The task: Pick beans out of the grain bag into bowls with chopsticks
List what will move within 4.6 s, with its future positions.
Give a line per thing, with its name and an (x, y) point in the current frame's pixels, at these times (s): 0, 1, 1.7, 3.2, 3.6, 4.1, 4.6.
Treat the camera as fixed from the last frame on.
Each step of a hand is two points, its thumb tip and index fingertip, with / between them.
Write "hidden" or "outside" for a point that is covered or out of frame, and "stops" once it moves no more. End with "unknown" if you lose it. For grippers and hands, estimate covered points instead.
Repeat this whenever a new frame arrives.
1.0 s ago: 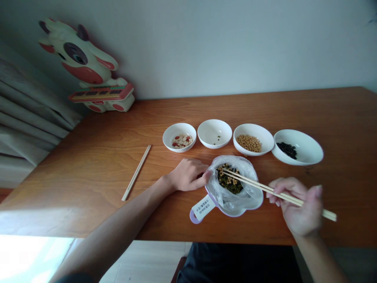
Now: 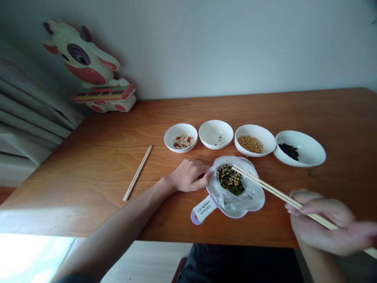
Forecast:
pair of wooden chopsticks: (302, 208) (276, 163) (299, 178) (283, 206) (280, 202) (276, 199) (281, 201)
right hand: outside/(304, 213) (314, 140)/(272, 167) (346, 160)/(294, 182) (313, 203)/(280, 208) (302, 199)/(277, 203) (293, 196)/(272, 202) (312, 199)/(278, 204)

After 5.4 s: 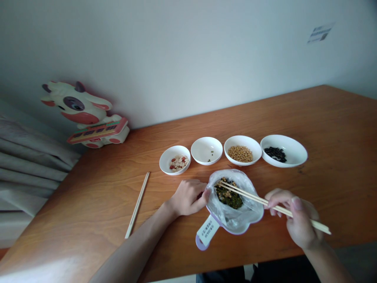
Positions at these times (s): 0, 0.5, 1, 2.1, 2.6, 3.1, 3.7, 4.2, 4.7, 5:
pair of wooden chopsticks: (274, 207) (278, 207) (274, 206) (312, 196) (310, 199) (302, 194) (302, 203) (286, 199) (291, 202) (294, 203)
right hand: (294, 200)/(272, 210) (305, 199)/(276, 210) (296, 198)/(271, 209) outside/(317, 199) outside/(311, 200) (355, 196)/(300, 193) outside/(301, 203) (313, 200)/(281, 198) (335, 206)/(286, 199) (342, 210)/(288, 200)

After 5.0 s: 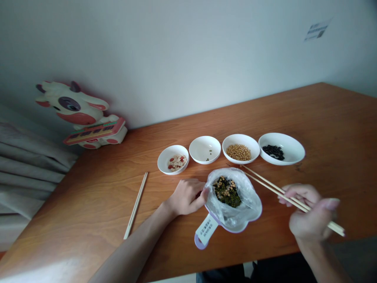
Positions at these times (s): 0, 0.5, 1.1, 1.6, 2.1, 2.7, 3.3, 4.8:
pair of wooden chopsticks: (292, 200) (297, 203) (311, 207) (302, 198) (301, 198) (304, 203) (305, 203) (318, 193)
right hand: (339, 206)/(286, 198) (341, 205)/(290, 202) outside/(310, 209) (369, 210)/(299, 196) (350, 199)/(296, 198) outside/(300, 200) outside/(300, 202) (331, 177)/(304, 189)

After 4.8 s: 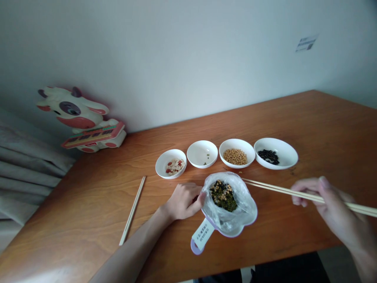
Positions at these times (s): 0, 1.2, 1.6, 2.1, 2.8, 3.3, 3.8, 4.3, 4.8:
pair of wooden chopsticks: (310, 197) (300, 177) (293, 185) (298, 184) (280, 185) (275, 189) (275, 190) (275, 188) (283, 190)
single yellow soybean: (240, 173) (240, 173) (240, 173) (240, 173) (240, 173) (240, 173) (240, 173) (240, 173) (231, 170)
right hand: (321, 182)/(297, 193) (322, 159)/(286, 178) (311, 172)/(282, 186) (334, 172)/(288, 185) (305, 175)/(272, 186) (297, 181)/(267, 190) (293, 180)/(266, 189) (293, 178)/(266, 190) (306, 180)/(274, 190)

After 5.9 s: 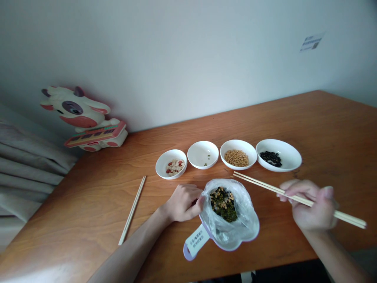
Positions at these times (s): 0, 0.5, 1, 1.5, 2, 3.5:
pair of wooden chopsticks: (299, 199) (304, 194) (289, 199) (302, 210) (300, 205) (300, 203)
right hand: (331, 190)/(289, 197) (350, 185)/(308, 197) (311, 179)/(292, 203) (375, 208)/(303, 215) (348, 193)/(298, 210) (352, 188)/(296, 209)

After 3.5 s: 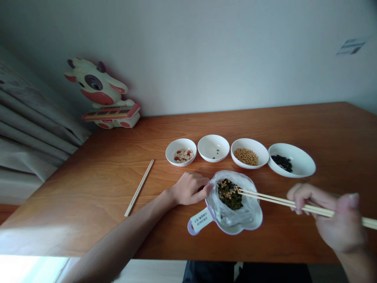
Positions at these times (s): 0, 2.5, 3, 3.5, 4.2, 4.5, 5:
pair of wooden chopsticks: (309, 208) (311, 258) (315, 250) (319, 242) (304, 229) (297, 221) (288, 227)
left hand: (212, 188)/(203, 193) (208, 179)/(199, 191) (212, 187)/(202, 193) stops
right hand: (373, 201)/(303, 213) (299, 230)/(285, 254) unknown

